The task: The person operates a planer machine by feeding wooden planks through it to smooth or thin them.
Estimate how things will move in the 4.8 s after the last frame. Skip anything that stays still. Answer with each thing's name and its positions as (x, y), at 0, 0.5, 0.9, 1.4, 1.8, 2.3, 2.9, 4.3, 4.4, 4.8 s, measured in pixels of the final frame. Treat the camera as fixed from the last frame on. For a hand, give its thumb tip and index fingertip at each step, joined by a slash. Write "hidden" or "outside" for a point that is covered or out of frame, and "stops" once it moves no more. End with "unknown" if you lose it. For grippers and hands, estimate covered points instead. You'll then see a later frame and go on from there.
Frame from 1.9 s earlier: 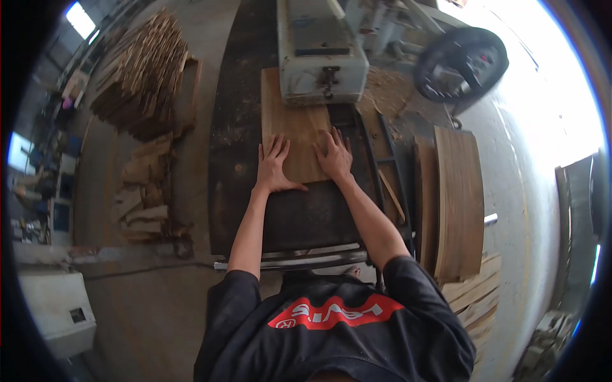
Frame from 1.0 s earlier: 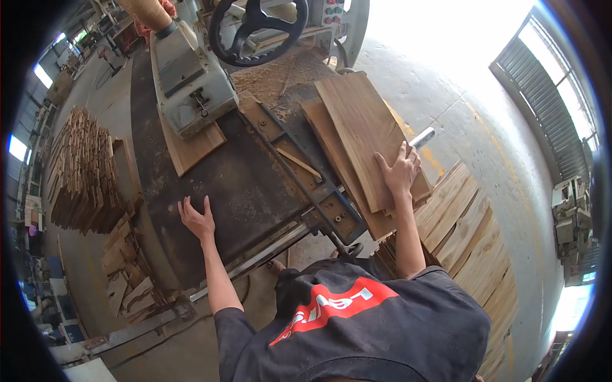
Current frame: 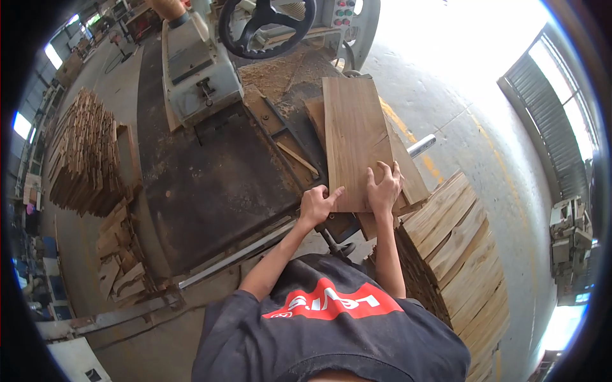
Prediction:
wide wooden plank with dark knots: (359, 143) (249, 178) (184, 215) (218, 211) (227, 199) (217, 188) (208, 172) (198, 135) stops
narrow pale wooden plank: (409, 172) (409, 172) (409, 172) (409, 172) (409, 172) (409, 172) (409, 172) (409, 172) (409, 172) (383, 137)
left hand: (343, 191)/(328, 199) (268, 239)/(260, 246) (253, 243)/(240, 246) (268, 272)/(222, 243) (255, 269)/(221, 241) (252, 249)/(214, 221) (242, 232)/(205, 203) (214, 175)/(183, 163) (213, 174)/(182, 163) (208, 187)/(188, 181)
right hand: (371, 172)/(383, 162) (293, 186)/(299, 175) (242, 222)/(231, 223) (269, 213)/(266, 195) (270, 220)/(268, 199) (251, 208)/(250, 187) (241, 191)/(241, 171) (330, 149)/(343, 129) (372, 156)/(395, 141) (386, 178)/(405, 163)

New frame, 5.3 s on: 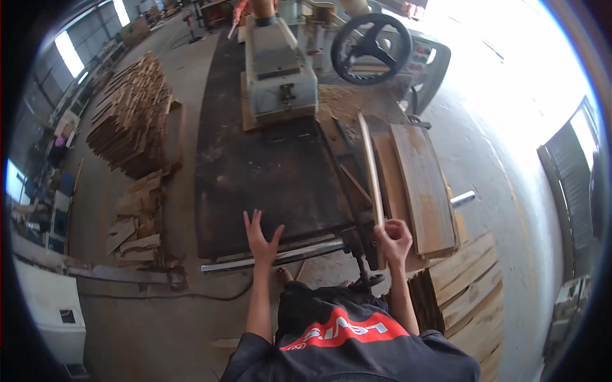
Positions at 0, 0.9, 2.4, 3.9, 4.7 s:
narrow pale wooden plank: (372, 181) (263, 204) (285, 157) (280, 131) hidden
gray-brown plank with orange stain: (425, 188) (425, 188) (425, 188) (422, 183) (340, 197)
left hand: (282, 227)/(260, 212) (276, 242)/(247, 224) (307, 216)/(280, 173) (294, 161)/(268, 141) (272, 196)/(258, 186)
right hand: (375, 228)/(386, 223) (306, 230)/(305, 214) (300, 182)/(298, 169) (410, 222)/(445, 203) (337, 246)/(370, 210)

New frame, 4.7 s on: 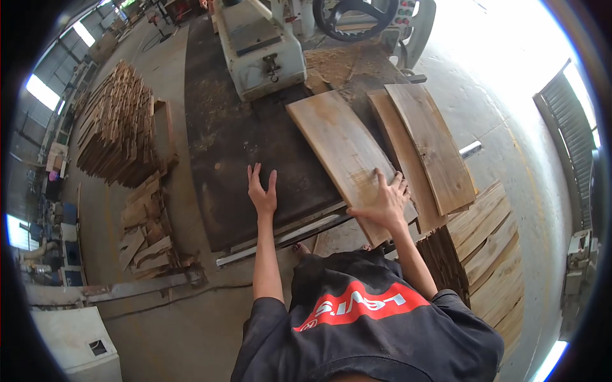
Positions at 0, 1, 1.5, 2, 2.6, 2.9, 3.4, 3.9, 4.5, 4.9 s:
gray-brown plank with orange stain: (348, 160) (282, 168) (275, 146) (269, 126) (263, 115) (264, 115) (261, 105) (261, 105) hidden hidden
wide grainy plank with a knot: (435, 145) (435, 145) (435, 145) (435, 145) (435, 145) (435, 145) (431, 141) (430, 145) (403, 158) (355, 158)
left hand: (275, 172)/(259, 164) (309, 240)/(280, 199) (306, 213)/(273, 172) (297, 179)/(264, 143) (289, 160)/(257, 128) (283, 150)/(245, 126) (287, 158)/(254, 137) (289, 167)/(259, 152) (281, 167)/(260, 155) (303, 213)/(279, 199)
right hand: (353, 213)/(380, 170) (307, 216)/(312, 189) (303, 176)/(306, 158) (290, 144)/(293, 128) (284, 128)/(288, 113) (308, 129)/(313, 113) (436, 173)/(464, 161) (427, 194)/(460, 163) (402, 210)/(439, 175) (360, 212)/(394, 171)

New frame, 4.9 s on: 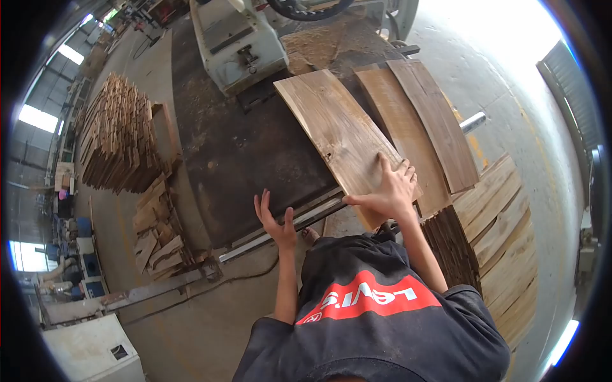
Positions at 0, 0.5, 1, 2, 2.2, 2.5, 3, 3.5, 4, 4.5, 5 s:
wide grainy plank with a knot: (344, 141) (266, 172) (265, 163) (250, 131) (246, 121) (242, 111) (246, 115) (249, 103) (249, 103) (249, 103) hidden
reddish wooden plank: (439, 121) (439, 121) (439, 121) (439, 121) (439, 121) (439, 121) (439, 121) (434, 116) (431, 124) (325, 156) (281, 169)
left hand: (293, 206)/(268, 193) (324, 238)/(273, 205) (298, 236)/(261, 192) (286, 197)/(250, 153) (281, 186)/(246, 143) (277, 177)/(244, 136) (266, 158)/(237, 134) (264, 164)/(233, 156) (254, 161)/(232, 156) (252, 170)/(231, 166) (317, 240)/(277, 208)
right hand: (350, 201)/(386, 153) (314, 220)/(314, 187) (308, 196)/(310, 170) (287, 151)/(287, 131) (281, 141)/(282, 121) (277, 132)/(278, 114) (275, 127)/(278, 107) (426, 143)/(452, 126) (425, 156)/(458, 134) (336, 201)/(354, 154) (307, 212)/(307, 182)

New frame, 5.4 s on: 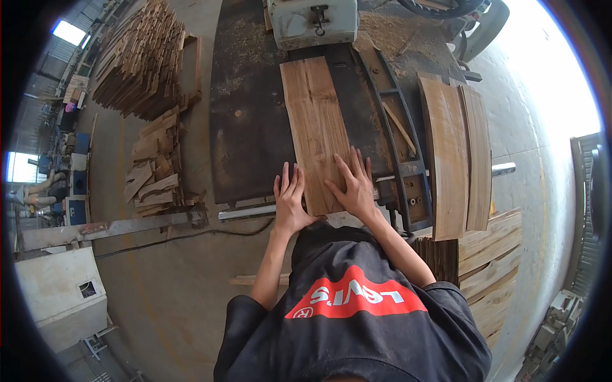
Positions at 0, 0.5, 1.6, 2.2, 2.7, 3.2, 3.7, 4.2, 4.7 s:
reddish wooden plank: (317, 134) (313, 107) (307, 72) (311, 58) (311, 58) hidden hidden hidden hidden
narrow tan wooden plank: (478, 158) (478, 158) (478, 158) (478, 158) (483, 150) (489, 159) (419, 144) (334, 151) (321, 152)
left hand: (323, 216)/(300, 167) (321, 185)/(294, 135) (306, 113)/(277, 84) (303, 104)/(275, 84) (311, 128)/(286, 108) (306, 139)/(286, 123) (315, 144)/(301, 128) (354, 243)/(328, 191) (336, 238)/(313, 183)
right hand: (329, 182)/(338, 154) (322, 146)/(332, 119) (331, 105)/(342, 82) (459, 183)/(488, 177) (467, 179)/(491, 173) (472, 194)/(496, 186) (409, 191)/(424, 175) (337, 196)/(354, 173) (337, 204)/(344, 175)

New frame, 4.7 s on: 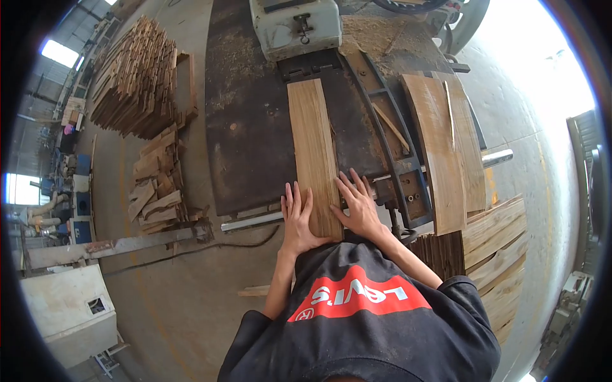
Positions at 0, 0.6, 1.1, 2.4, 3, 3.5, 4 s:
narrow tan wooden plank: (314, 158) (316, 131) (311, 109) (310, 79) (304, 64) (304, 64) hidden
left hand: (336, 241)/(309, 188) (341, 209)/(311, 157) (335, 183)/(306, 135) (318, 127)/(287, 99) (303, 132)/(281, 122) (292, 129)/(283, 121) (319, 155)/(311, 143)
right hand: (334, 207)/(338, 178) (331, 174)/(339, 148) (325, 149)/(333, 129) (318, 95)/(327, 75) (468, 145)/(468, 144) (434, 165)/(465, 157) (427, 175)/(458, 155)

